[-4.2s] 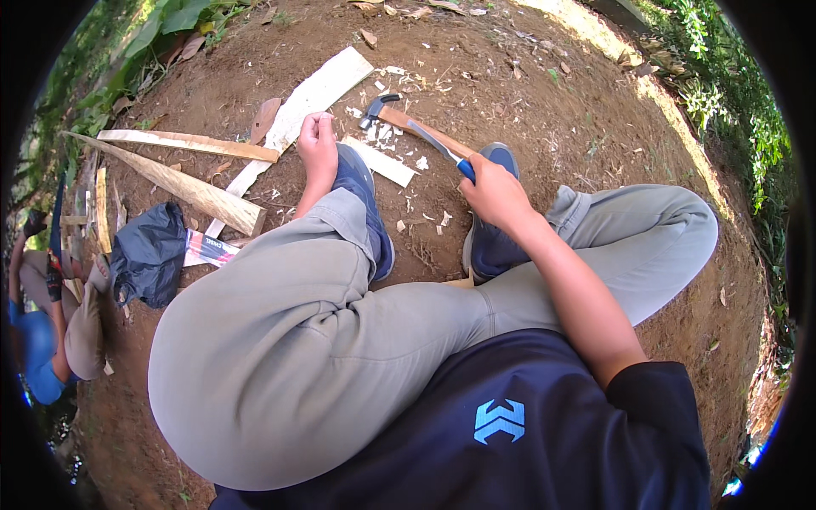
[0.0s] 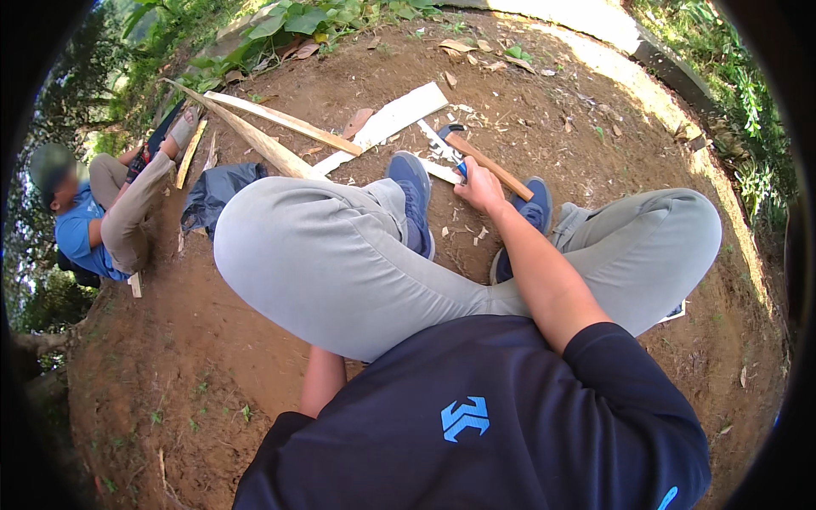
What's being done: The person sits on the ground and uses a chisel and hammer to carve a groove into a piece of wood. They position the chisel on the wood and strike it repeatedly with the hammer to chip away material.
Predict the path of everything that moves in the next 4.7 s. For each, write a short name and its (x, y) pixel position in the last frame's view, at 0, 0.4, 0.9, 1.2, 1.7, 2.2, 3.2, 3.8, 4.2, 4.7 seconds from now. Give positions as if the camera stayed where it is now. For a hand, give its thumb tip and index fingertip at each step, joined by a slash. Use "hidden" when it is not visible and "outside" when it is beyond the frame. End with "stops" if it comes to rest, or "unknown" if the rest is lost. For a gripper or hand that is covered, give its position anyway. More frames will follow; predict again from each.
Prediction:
blue-handled chisel: (455, 159) (470, 125) (472, 109) (463, 109) (446, 116) (438, 135) (442, 135) (440, 120) (465, 116) (468, 108)
right hand: (459, 186)/(468, 171) (483, 146)/(486, 135) (463, 95)/(472, 88) (455, 104)/(460, 93) (449, 122)/(436, 107) (448, 140)/(430, 129) (451, 125)/(442, 115) (443, 109)/(439, 98) (463, 116)/(461, 102) (498, 125)/(501, 114)

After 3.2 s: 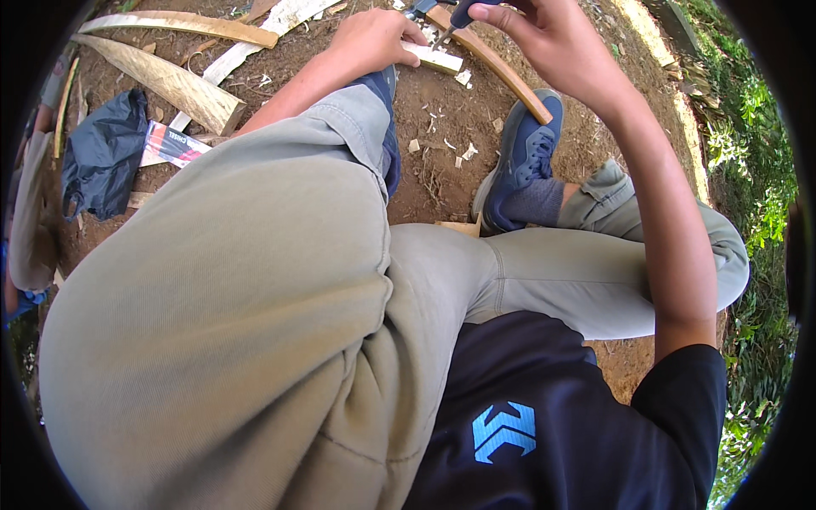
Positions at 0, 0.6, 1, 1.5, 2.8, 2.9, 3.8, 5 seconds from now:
blue-handled chisel: (458, 18) outside outside outside outside outside outside outside
wooden-handled claw hammer: (492, 61) (492, 61) (492, 61) (492, 61) (631, 87) (623, 90) (602, 79) hidden
left hand: (411, 62)/(420, 41) outside (492, 28)/outside outside outside outside outside outside
right hand: (481, 5)/outside outside outside (513, 11)/outside (617, 101)/(608, 96) (601, 94)/(592, 92) (581, 83)/(579, 84) unknown

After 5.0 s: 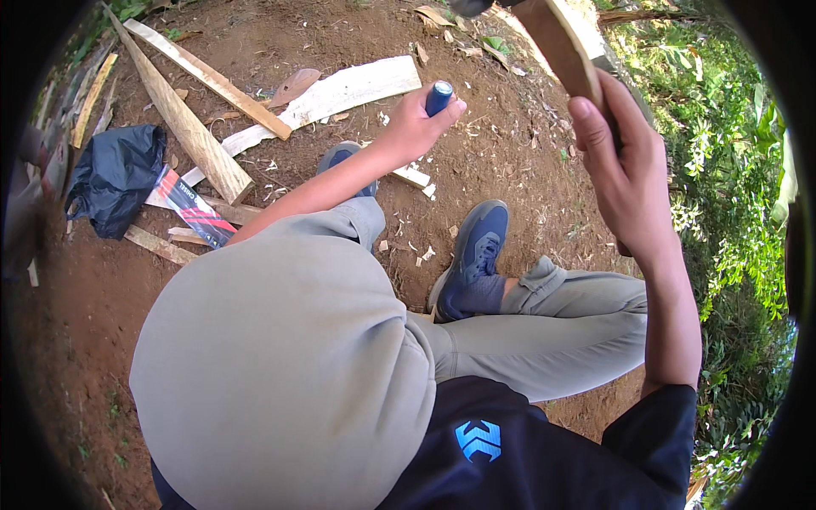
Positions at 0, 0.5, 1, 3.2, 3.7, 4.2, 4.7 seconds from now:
blue-handled chisel: (436, 101) (434, 102) (436, 104) (438, 119) (434, 115) (394, 112) (468, 137)
wooden-handled claw hammer: (576, 76) (517, 122) (554, 100) (574, 150) (593, 146) (581, 148) (587, 148)
left hand: (462, 106)/(446, 115) (459, 107)/(447, 116) (465, 112)/(443, 121) (466, 134)/(445, 134) (463, 125)/(443, 121) (417, 76)/(401, 81) (485, 149)/(477, 141)
right hand: (575, 101)/(574, 83) (514, 139)/(519, 118) (540, 113)/(545, 101) (552, 167)/(557, 145) (580, 147)/(574, 128) (566, 150)/(562, 168) (573, 148)/(564, 147)

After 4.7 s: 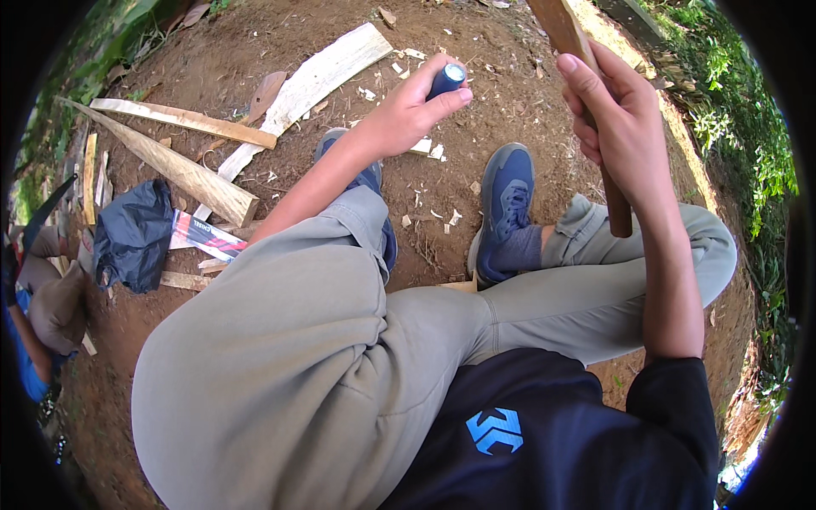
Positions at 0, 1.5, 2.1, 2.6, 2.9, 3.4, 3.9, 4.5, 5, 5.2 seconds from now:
blue-handled chisel: (445, 84) (387, 93) (388, 94) (398, 93) (402, 90) (405, 86) (413, 68) (413, 67) (420, 74) (438, 73)
wooden-handled claw hammer: (576, 54) (589, 70) (587, 69) (585, 63) (578, 60) (566, 57) (589, 49) (579, 26) (516, 85) (588, 43)
left hand: (468, 91)/(458, 85) (395, 72)/(398, 75) (399, 72)/(400, 74) (414, 76)/(412, 79) (421, 77)/(419, 78) (425, 70)/(422, 73) (437, 73)/(431, 77) (437, 73)/(431, 74) (443, 75)/(441, 75) (457, 80)/(451, 77)
right hand: (562, 60)/(554, 62) (572, 54)/(562, 61) (571, 51)/(562, 64) (568, 54)/(557, 56) (560, 59)/(549, 55) (551, 61)/(542, 64) (578, 63)/(565, 33) (573, 48)/(560, 25) (539, 90)/(532, 58) (580, 78)/(569, 55)

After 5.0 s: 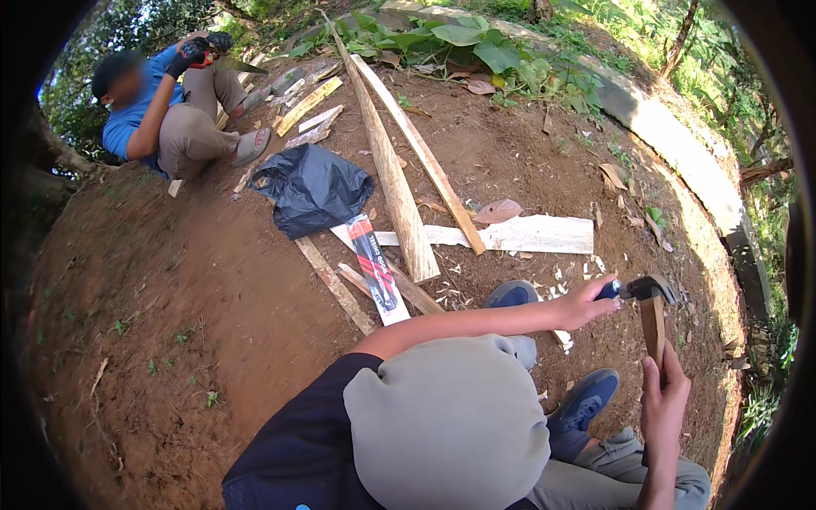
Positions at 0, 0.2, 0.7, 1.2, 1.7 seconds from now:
wooden-handled claw hammer: (654, 342) (702, 337) (680, 340) (658, 340) (658, 335)
right hand: (663, 352)/(671, 329) (685, 357)/(689, 338) (673, 355)/(676, 338) (653, 353)/(658, 341) (653, 352)/(659, 339)

